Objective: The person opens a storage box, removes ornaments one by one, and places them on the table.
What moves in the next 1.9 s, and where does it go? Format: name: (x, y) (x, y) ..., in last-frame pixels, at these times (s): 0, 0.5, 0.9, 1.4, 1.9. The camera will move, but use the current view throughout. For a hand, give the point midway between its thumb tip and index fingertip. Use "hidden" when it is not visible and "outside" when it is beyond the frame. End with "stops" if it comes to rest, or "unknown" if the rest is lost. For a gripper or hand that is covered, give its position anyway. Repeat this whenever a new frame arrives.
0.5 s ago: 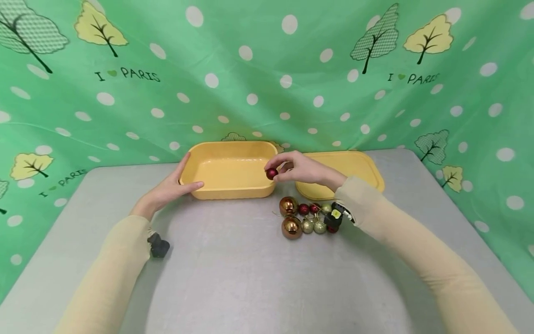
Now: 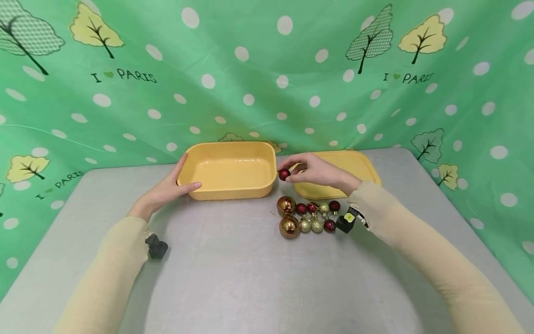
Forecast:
small red ball ornament: (284, 174) (300, 180) (318, 189) (334, 204) hidden
right hand: (279, 175) (296, 181) (315, 190) (331, 206) unknown

